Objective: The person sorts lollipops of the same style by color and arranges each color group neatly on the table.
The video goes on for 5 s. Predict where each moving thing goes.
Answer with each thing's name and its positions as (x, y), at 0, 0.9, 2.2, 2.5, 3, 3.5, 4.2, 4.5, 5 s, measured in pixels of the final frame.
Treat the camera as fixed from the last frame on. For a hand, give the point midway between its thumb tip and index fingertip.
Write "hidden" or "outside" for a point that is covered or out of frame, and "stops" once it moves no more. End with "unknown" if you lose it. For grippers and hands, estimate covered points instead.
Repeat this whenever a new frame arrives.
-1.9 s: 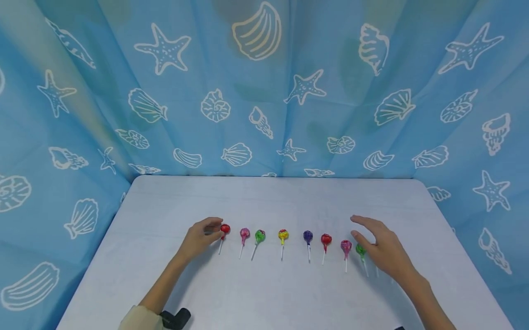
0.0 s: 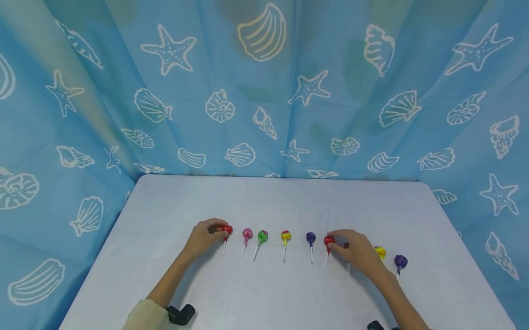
red lollipop: (227, 231) (229, 216) (228, 197) stops
red lollipop: (329, 242) (329, 242) (330, 241) (329, 241) (332, 232) (311, 216) (280, 197) (268, 195) (257, 195)
left hand: (233, 226) (235, 211) (234, 194) stops
right hand: (330, 237) (330, 237) (330, 237) (330, 237) (333, 229) (314, 213) (284, 195) (273, 191) (262, 192)

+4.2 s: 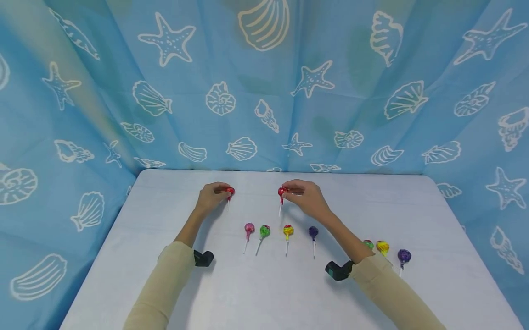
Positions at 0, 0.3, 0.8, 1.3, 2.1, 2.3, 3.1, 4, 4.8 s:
red lollipop: (282, 192) (270, 190) (258, 191) (248, 192) (241, 193) stops
right hand: (286, 190) (275, 187) (264, 187) (253, 188) (247, 190) stops

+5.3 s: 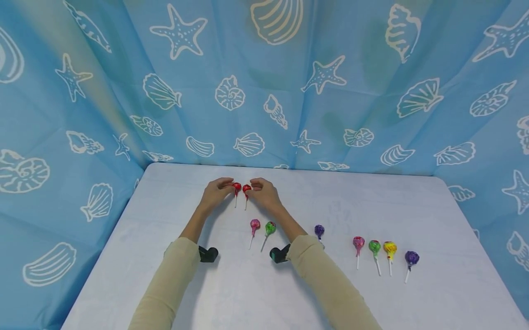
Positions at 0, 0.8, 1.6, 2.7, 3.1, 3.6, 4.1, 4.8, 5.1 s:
left hand: (239, 183) (234, 188) (253, 215) (261, 222) stops
right hand: (254, 185) (259, 193) (275, 199) (337, 208) (365, 217) (379, 234) (365, 238) stops

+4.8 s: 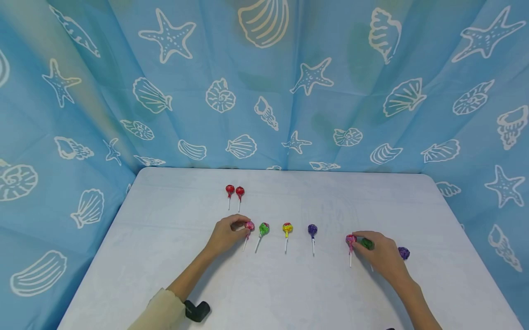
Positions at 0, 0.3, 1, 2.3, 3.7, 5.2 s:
pink lollipop: (250, 226) (248, 228) (227, 222) (224, 216) stops
pink lollipop: (351, 241) (351, 241) (351, 241) (349, 240) (280, 208) (240, 215)
left hand: (255, 223) (254, 224) (234, 218) (231, 212) stops
right hand: (353, 236) (353, 236) (353, 236) (350, 234) (282, 205) (243, 211)

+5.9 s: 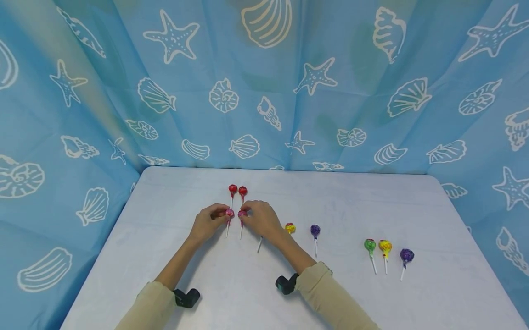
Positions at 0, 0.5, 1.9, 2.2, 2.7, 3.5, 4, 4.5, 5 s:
left hand: (235, 211) (235, 211) (232, 208) (232, 208) (241, 211) (268, 220) (274, 222) (274, 226) (274, 227)
right hand: (246, 211) (245, 211) (270, 204) (281, 206) (308, 210) (350, 231) (367, 236) (371, 243) (373, 242)

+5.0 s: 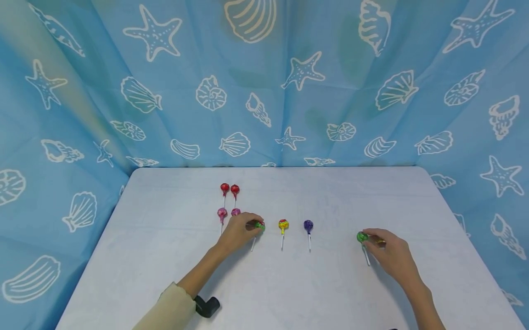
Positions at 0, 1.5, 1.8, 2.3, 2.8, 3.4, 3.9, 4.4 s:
green lollipop: (260, 226) (247, 227) (234, 229) (220, 238) stops
green lollipop: (362, 237) (355, 240) (355, 240) (355, 240) (355, 241) (345, 237) (312, 232) (272, 235)
left hand: (267, 224) (255, 225) (241, 227) (229, 235) stops
right hand: (365, 235) (357, 235) (357, 235) (356, 236) (355, 237) (346, 232) (314, 229) (276, 232)

